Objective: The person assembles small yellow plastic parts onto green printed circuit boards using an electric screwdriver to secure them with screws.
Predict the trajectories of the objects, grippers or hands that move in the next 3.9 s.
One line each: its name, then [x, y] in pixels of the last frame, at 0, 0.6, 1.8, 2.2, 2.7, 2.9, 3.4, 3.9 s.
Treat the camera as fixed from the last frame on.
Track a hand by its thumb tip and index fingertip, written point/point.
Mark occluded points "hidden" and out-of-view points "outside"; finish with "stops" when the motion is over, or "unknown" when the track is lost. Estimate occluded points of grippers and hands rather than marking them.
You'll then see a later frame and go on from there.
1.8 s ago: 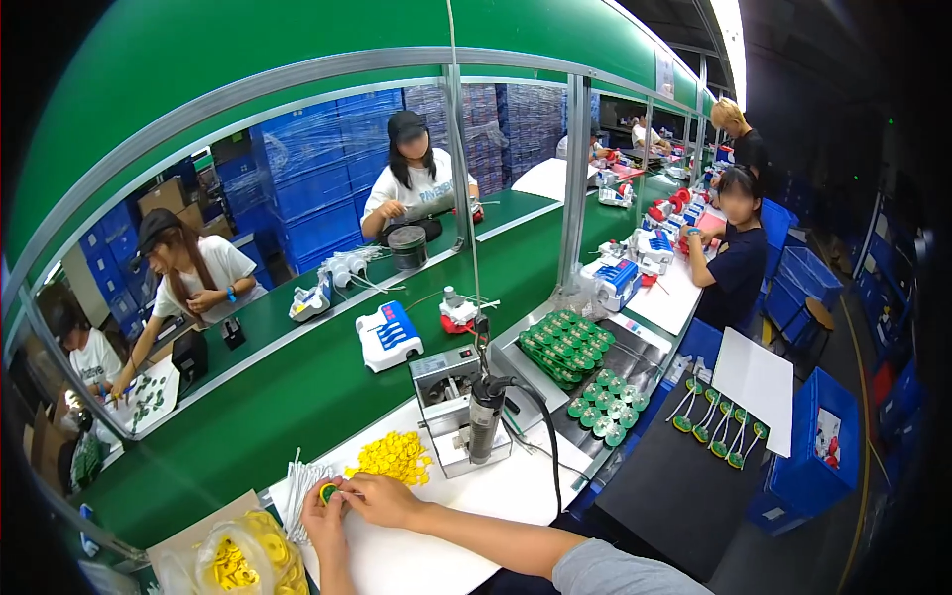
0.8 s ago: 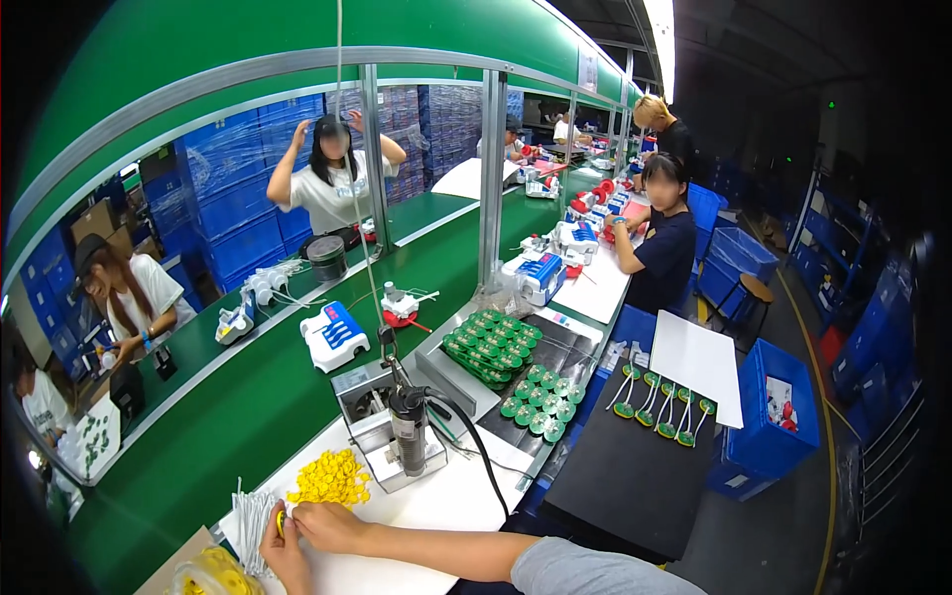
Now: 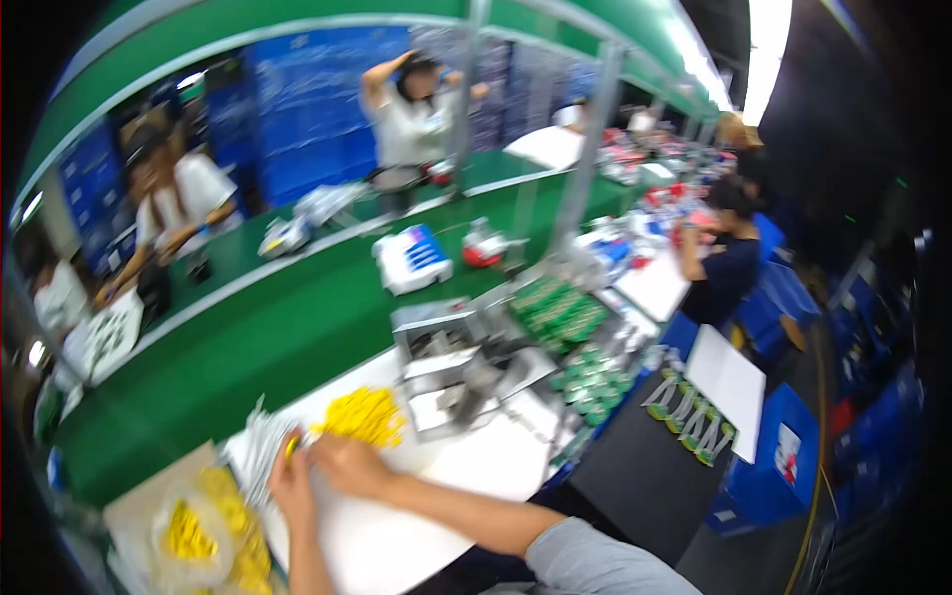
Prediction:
round green circuit board with yellow backing and white stem: [292, 445] [268, 445] [290, 471] [379, 479] [751, 442] [768, 459] [740, 453] [715, 466]
left hand: [299, 451]/[292, 432] [270, 449]/[265, 430] [274, 461]/[289, 448] [346, 477]/[343, 469] [520, 518]/[525, 489] [568, 511]/[560, 495] [519, 510]/[514, 491] [309, 562]/[308, 543]
right hand: [317, 456]/[318, 455] [284, 452]/[287, 450] [301, 482]/[322, 472] [404, 498]/[400, 464] [754, 451]/[757, 441] [772, 460]/[775, 453] [740, 455]/[742, 457] [473, 550]/[466, 547]

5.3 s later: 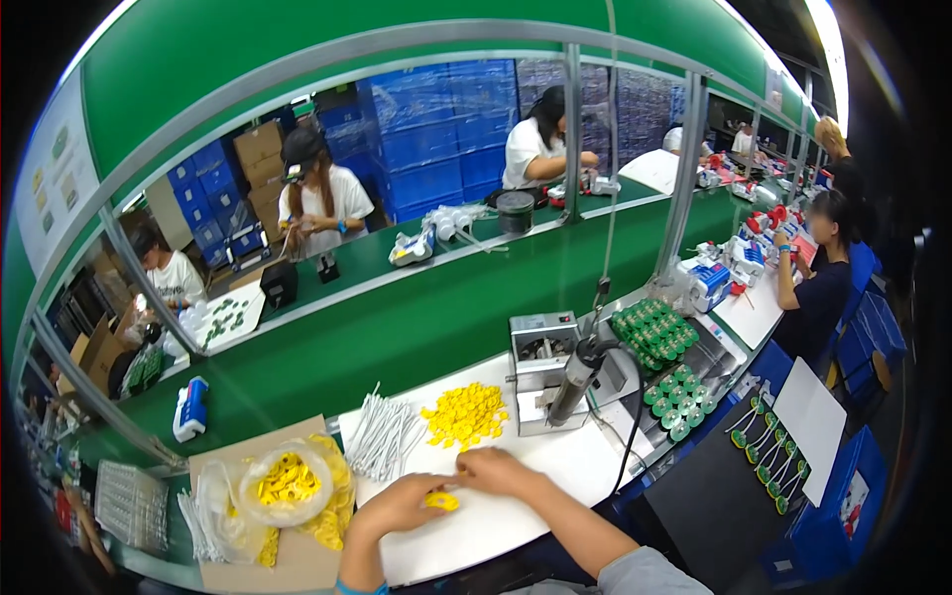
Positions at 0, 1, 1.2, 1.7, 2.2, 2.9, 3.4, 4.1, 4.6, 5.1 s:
yellow oval plastic housing: [442, 501] [473, 463] [471, 463] [485, 465] [478, 466] [474, 471] [432, 486] [423, 487] stops
panel of round green circuit boards: [678, 402] [678, 402] [678, 402] [678, 402] [678, 402] [678, 402] [678, 402] [730, 501] [499, 480] [450, 471]
left hand: [440, 510]/[448, 479] [412, 470]/[405, 441] [412, 470]/[402, 438] [423, 470]/[416, 436] [431, 467]/[422, 435] [465, 468]/[458, 438] [475, 473]/[470, 436] [572, 535]/[578, 504] [452, 458]/[478, 451] [434, 454]/[439, 452]
right hand: [456, 476]/[465, 469] [418, 454]/[423, 451] [418, 453]/[422, 451] [431, 447]/[436, 446] [433, 456]/[440, 454] [470, 458]/[477, 448] [655, 416]/[664, 413] [765, 459]/[764, 452] [540, 469]/[539, 463] [482, 438]/[466, 451]

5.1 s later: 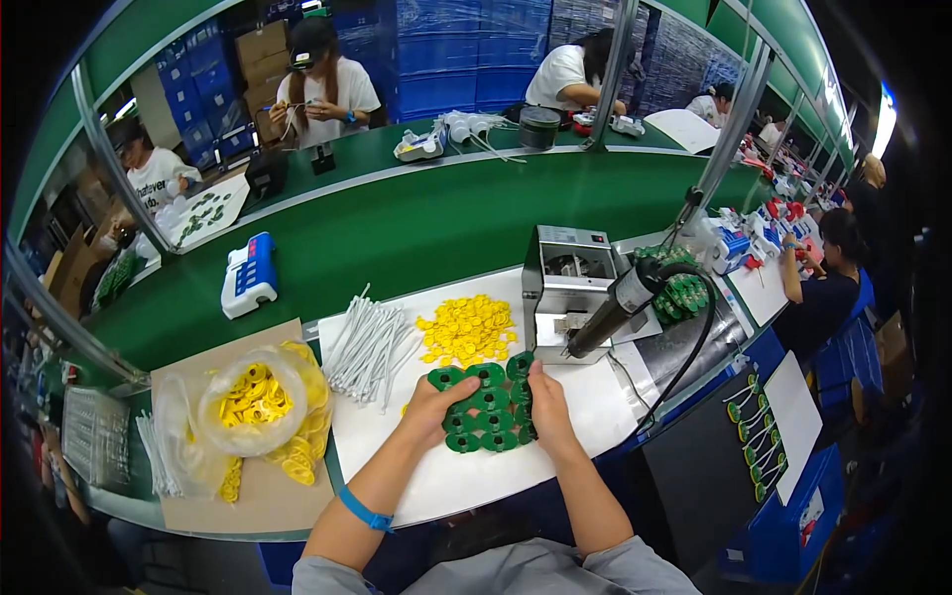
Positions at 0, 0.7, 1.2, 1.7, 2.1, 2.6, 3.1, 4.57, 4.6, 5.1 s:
panel of round green circuit boards: [488, 405] [472, 411] [550, 402] [585, 392] [569, 394] [574, 422] [577, 404] [555, 402] stops
left hand: [473, 379]/[477, 375] [438, 360]/[458, 385] [499, 400]/[493, 362] [581, 400]/[572, 374] [566, 403]/[558, 377] [572, 429]/[578, 387] [570, 410]/[573, 390] [559, 405]/[555, 395] stops
right hand: [537, 362]/[509, 377] [495, 378]/[482, 393] [558, 385]/[553, 382] [600, 385]/[594, 380] [584, 386]/[578, 389] [595, 391]/[588, 403] [612, 382]/[600, 400] [595, 357]/[579, 388] stops

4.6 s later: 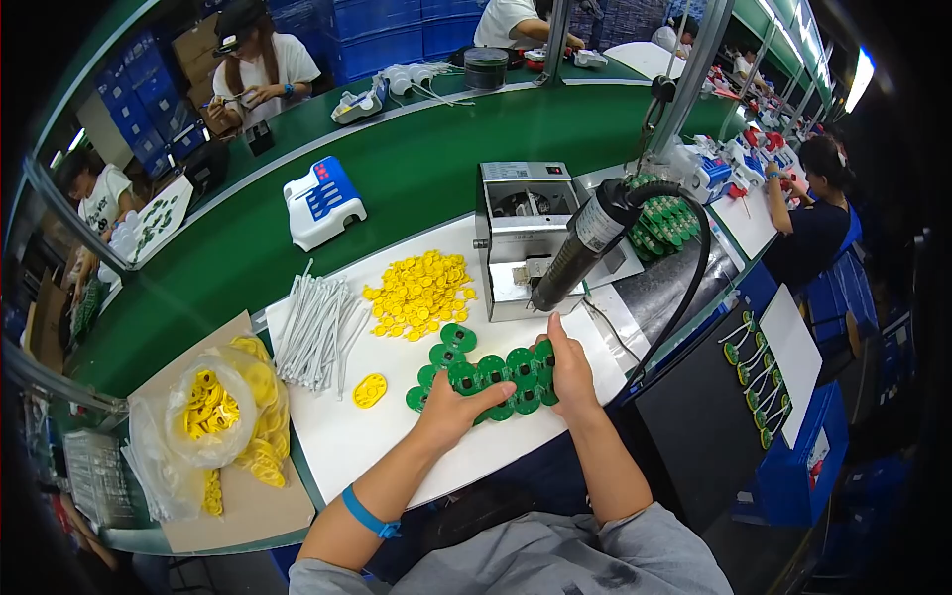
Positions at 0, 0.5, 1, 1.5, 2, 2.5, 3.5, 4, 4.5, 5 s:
right hand: [555, 314]/[536, 357] [552, 320]/[544, 358] [516, 351]/[517, 367] [523, 338]/[522, 356] [520, 334]/[520, 360] [530, 338]/[516, 360] [543, 331]/[521, 367] [541, 332]/[539, 344] [508, 362]/[510, 369] [519, 348]/[520, 366]

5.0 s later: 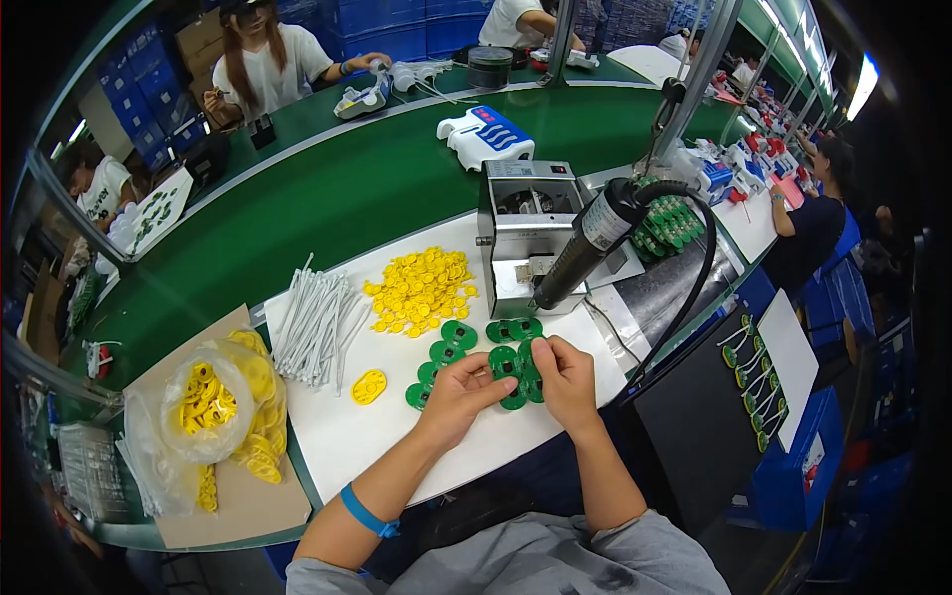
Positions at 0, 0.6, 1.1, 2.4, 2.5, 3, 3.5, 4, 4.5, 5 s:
panel of round green circuit boards: [515, 373] [519, 382] [526, 410] hidden hidden hidden hidden hidden hidden hidden
strip of round green circuit boards: [440, 363] [440, 363] [440, 363] [468, 354] [481, 365] [500, 392] [508, 389] [499, 397] [476, 390] [495, 370]
left hand: [510, 384]/[513, 359] [517, 398]/[515, 380] [525, 426]/[522, 412] [457, 390]/[436, 343] [474, 400]/[456, 348] [496, 397]/[501, 394] [522, 400]/[504, 393] [491, 385]/[487, 390] [436, 370]/[445, 360] [460, 379]/[466, 384]
right hand: [532, 343]/[532, 361] [542, 342]/[538, 372] [547, 360]/[546, 390] [490, 364]/[491, 361] [492, 354]/[492, 349] [515, 344]/[519, 377] [546, 351]/[531, 374] [536, 363]/[532, 402] [478, 372]/[484, 377] [511, 348]/[492, 365]

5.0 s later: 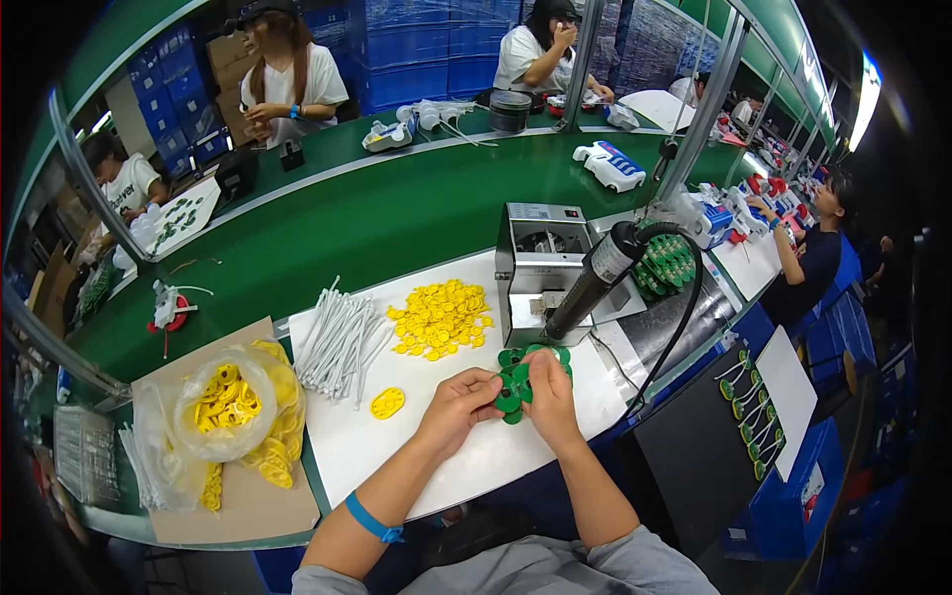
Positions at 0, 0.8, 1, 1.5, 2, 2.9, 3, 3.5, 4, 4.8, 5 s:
yellow oval plastic housing: [387, 403] [387, 403] [387, 403] [387, 403] [409, 397] [449, 385] [449, 385] [458, 393] [465, 396] [473, 384] [472, 383]
single round green circuit board: hidden hidden hidden [528, 385] [488, 434] [458, 412] [463, 401] [455, 387] [457, 391] [464, 387] [464, 385]
left hand: [494, 379]/[499, 384] [493, 374]/[484, 347] [515, 398]/[511, 363] [513, 405]/[507, 374] [457, 382]/[447, 362] [444, 394]/[446, 353] [443, 396]/[442, 351] [447, 404]/[449, 357] [452, 407]/[454, 360] [450, 389]/[456, 380] [449, 388]/[457, 380]
right hand: [537, 353]/[520, 369] [578, 353]/[593, 345] [558, 361]/[565, 346] [554, 378]/[556, 365] [505, 420]/[503, 413] [467, 409]/[476, 407] [470, 396]/[477, 399] [461, 377]/[465, 380] [464, 378]/[474, 376] [471, 374]/[471, 379] [471, 372]/[472, 380]

